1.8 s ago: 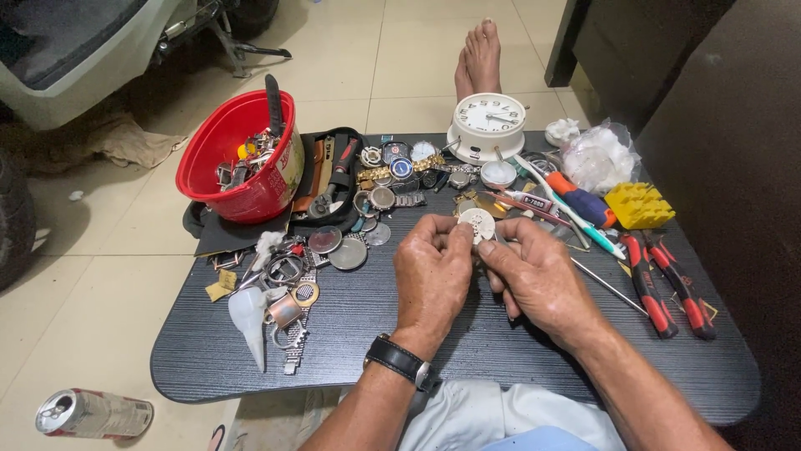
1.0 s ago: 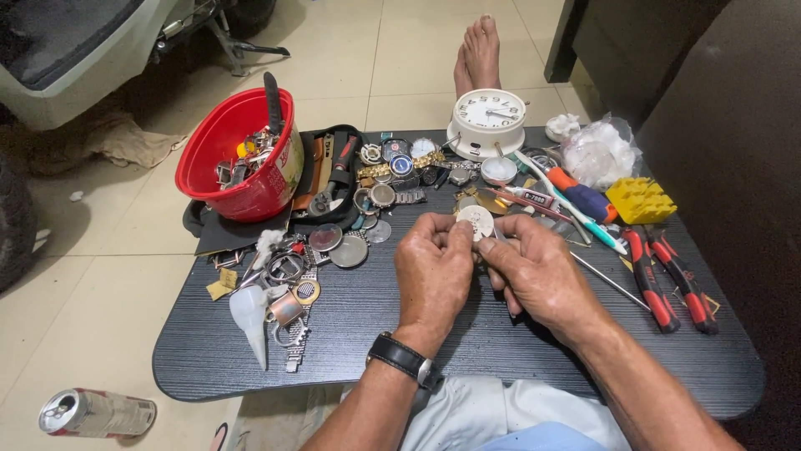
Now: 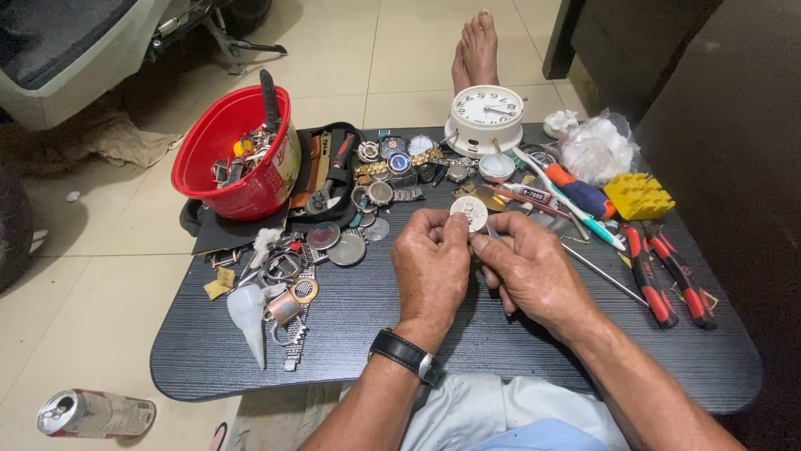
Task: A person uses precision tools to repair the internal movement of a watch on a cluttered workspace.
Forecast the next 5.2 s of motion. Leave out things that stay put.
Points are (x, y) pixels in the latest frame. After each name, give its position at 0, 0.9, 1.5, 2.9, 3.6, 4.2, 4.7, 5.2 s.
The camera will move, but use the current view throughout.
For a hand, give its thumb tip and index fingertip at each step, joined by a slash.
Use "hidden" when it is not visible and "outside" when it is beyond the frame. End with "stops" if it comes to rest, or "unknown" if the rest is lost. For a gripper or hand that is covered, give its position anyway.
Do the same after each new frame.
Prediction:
white round watch dial with movement: (469, 214) (480, 220) (478, 222) (486, 226) stops
left hand: (453, 221)/(456, 222) (459, 226)/(469, 215) (460, 225)/(469, 216) (466, 232)/(475, 217) stops
right hand: (478, 240)/(480, 229) (487, 236)/(484, 218) (483, 237)/(482, 222) (487, 232)/(494, 225) (482, 230)/(496, 221) (485, 227)/(501, 216) (493, 239)/(502, 216) (489, 233)/(507, 212)

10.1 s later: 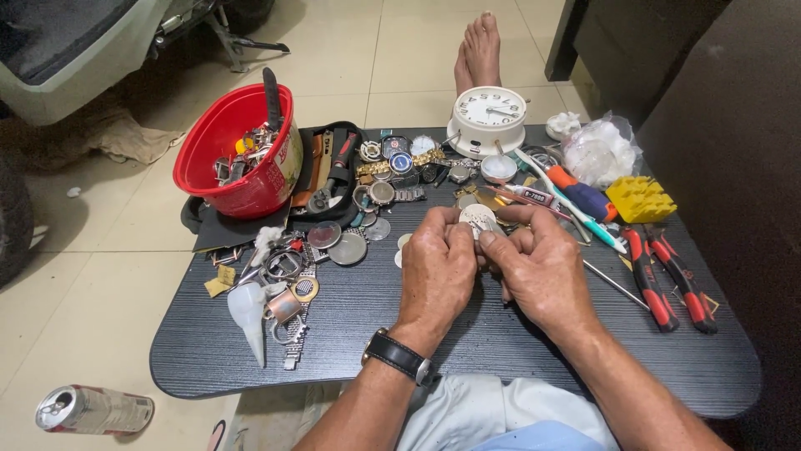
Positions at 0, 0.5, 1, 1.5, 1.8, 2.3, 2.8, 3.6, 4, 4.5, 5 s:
left hand: (457, 230)/(469, 221) (459, 231)/(471, 222) (461, 231)/(471, 220) (458, 233)/(471, 224) (460, 232)/(469, 229) (462, 228)/(476, 238) (458, 227)/(468, 226) stops
right hand: (487, 237)/(504, 217) (488, 239)/(506, 216) (488, 238)/(506, 218) (487, 240)/(505, 218) (488, 236)/(499, 218) (485, 241)/(495, 214) stops

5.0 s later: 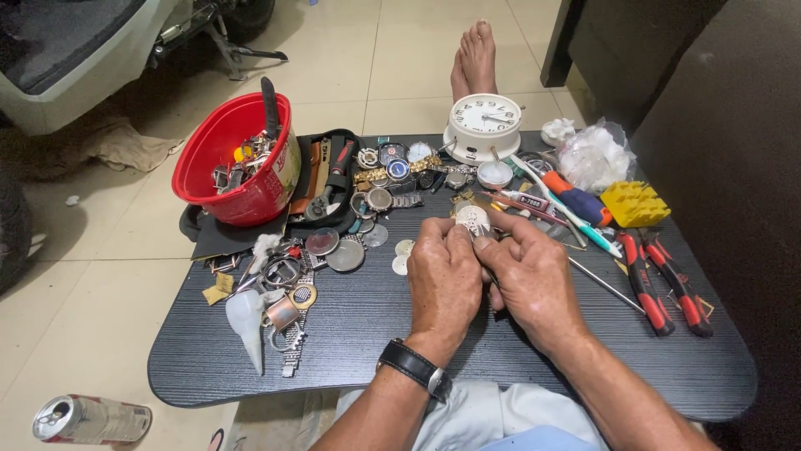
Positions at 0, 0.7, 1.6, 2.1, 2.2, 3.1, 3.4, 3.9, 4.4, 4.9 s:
metal tweezers: (483, 234) (484, 230) (485, 232) (491, 257) (490, 258) (492, 230) (489, 262) (490, 260) (503, 262) (495, 267)
right hand: (484, 243)/(490, 216) (483, 236)/(485, 215) (484, 239)/(488, 217) (491, 231)/(490, 211) (489, 231)/(488, 212) (482, 237)/(484, 223) (486, 240)/(488, 218) (485, 240)/(486, 219) (495, 223)/(487, 216) (485, 233)/(483, 225)

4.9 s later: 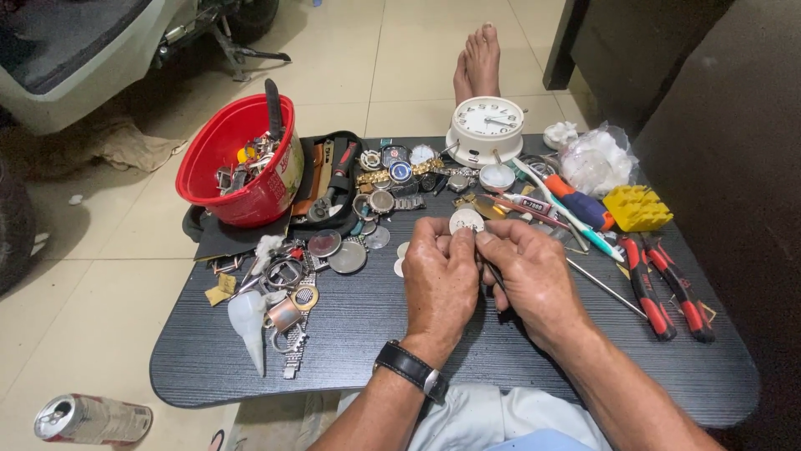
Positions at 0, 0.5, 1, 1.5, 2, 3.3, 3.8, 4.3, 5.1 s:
metal tweezers: (493, 269) (489, 265) (494, 267) (497, 269) (498, 269) (500, 267) (502, 267) (512, 268) (495, 265)
left hand: (458, 233)/(460, 230) (460, 231)/(460, 228) (467, 235)/(464, 230) (459, 231)/(470, 231) (462, 232)/(470, 232) (462, 228)/(466, 230) (464, 228)/(468, 229) (468, 230)/(477, 229) (464, 233)/(475, 233)
right hand: (484, 236)/(481, 227) (485, 231)/(481, 225) (489, 231)/(483, 224) (487, 232)/(482, 221) (485, 238)/(485, 220) (487, 228)/(480, 226) (488, 231)/(483, 229) (499, 227)/(488, 231) (489, 231)/(484, 231)

